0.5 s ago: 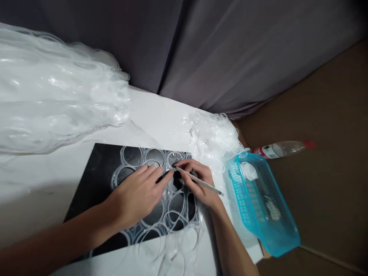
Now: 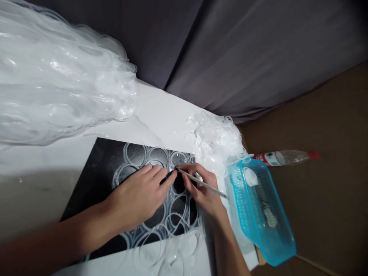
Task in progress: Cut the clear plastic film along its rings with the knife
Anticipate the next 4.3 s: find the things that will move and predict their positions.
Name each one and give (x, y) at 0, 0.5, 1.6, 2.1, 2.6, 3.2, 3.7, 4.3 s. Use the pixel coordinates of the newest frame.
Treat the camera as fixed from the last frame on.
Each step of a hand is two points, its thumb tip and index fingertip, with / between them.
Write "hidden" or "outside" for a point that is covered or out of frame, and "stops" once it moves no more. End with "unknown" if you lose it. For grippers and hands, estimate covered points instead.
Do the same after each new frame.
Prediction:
slim silver craft knife: (202, 183) (194, 183) (202, 175) (186, 199) (191, 209) (201, 229) (217, 175) (218, 178)
left hand: (163, 188)/(176, 172) (165, 191)/(171, 179) (162, 193)/(169, 184) (164, 193)/(166, 183) (162, 189)/(179, 173) (170, 167)/(173, 159) (167, 168)/(173, 158) (170, 172)/(174, 160)
right hand: (183, 175)/(186, 180) (181, 174)/(173, 173) (180, 170)/(178, 170) (179, 177)/(170, 173) unknown

